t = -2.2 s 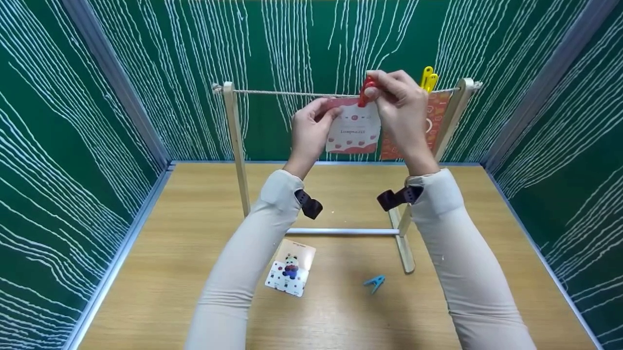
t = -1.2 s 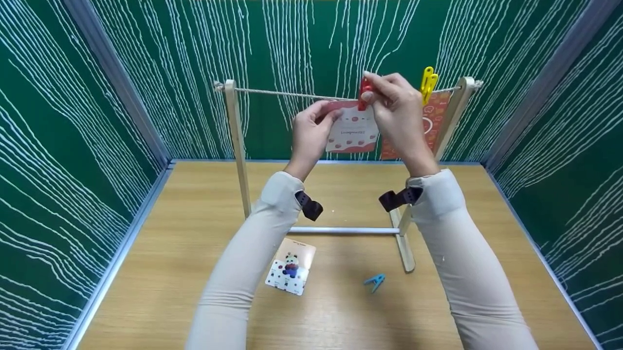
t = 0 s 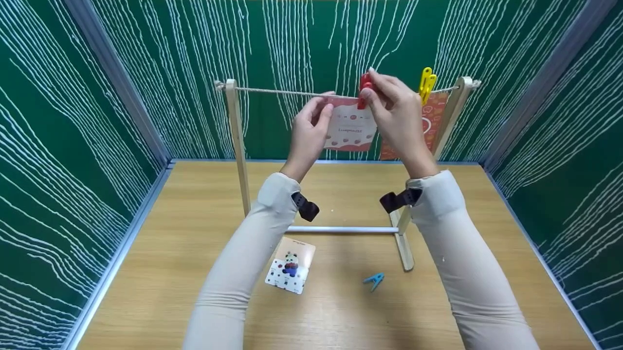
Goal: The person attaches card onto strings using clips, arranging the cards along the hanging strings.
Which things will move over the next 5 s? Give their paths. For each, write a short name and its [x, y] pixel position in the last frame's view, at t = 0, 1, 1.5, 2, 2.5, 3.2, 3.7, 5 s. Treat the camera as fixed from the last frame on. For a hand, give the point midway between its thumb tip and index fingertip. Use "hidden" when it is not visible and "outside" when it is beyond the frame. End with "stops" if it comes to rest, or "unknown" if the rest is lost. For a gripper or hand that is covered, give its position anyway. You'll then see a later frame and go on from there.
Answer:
left hand: [347, 99] [327, 111] [317, 123] [309, 142] [305, 166] [302, 201] [300, 221] [296, 240]
right hand: [379, 77] [386, 77] [392, 92] [393, 125] [390, 157] [389, 193] [386, 219] [388, 277]

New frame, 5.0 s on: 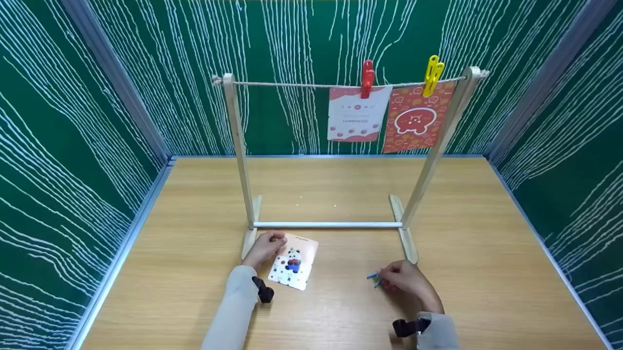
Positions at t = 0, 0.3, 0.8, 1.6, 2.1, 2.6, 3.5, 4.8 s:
panda card: [293, 262] [293, 262] [293, 262] [294, 261] [294, 262] [293, 263] [293, 267] [288, 250]
blue clothespin: [375, 278] [375, 277] [374, 270] [366, 265] [365, 262] [365, 262] [371, 260] [375, 246]
right hand: [392, 273] [393, 275] [390, 273] [375, 270] [380, 266] [382, 264] [387, 258] [386, 234]

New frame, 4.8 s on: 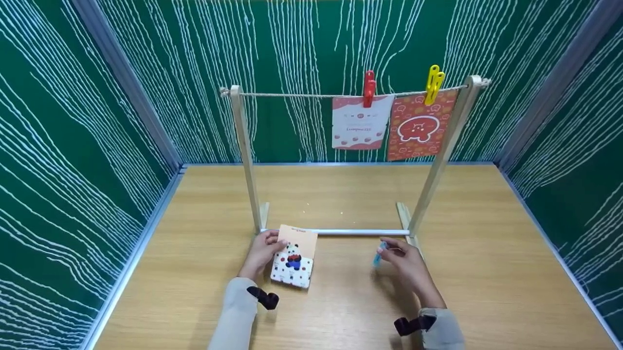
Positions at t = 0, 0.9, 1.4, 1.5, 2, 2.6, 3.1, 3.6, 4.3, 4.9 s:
panda card: [294, 257] [293, 215] [291, 193] [291, 189] [290, 173] [290, 154] [288, 142] [293, 134] [293, 128] [292, 128]
blue clothespin: [380, 254] [371, 223] [365, 201] [364, 197] [354, 174] [340, 144] [330, 116] [319, 96] [307, 87] [300, 92]
left hand: [297, 236] [291, 201] [288, 178] [288, 174] [287, 157] [286, 137] [285, 126] [290, 116] [288, 110] [286, 110]
right hand: [392, 242] [382, 212] [378, 191] [377, 187] [367, 164] [357, 134] [349, 106] [339, 86] [326, 75] [316, 79]

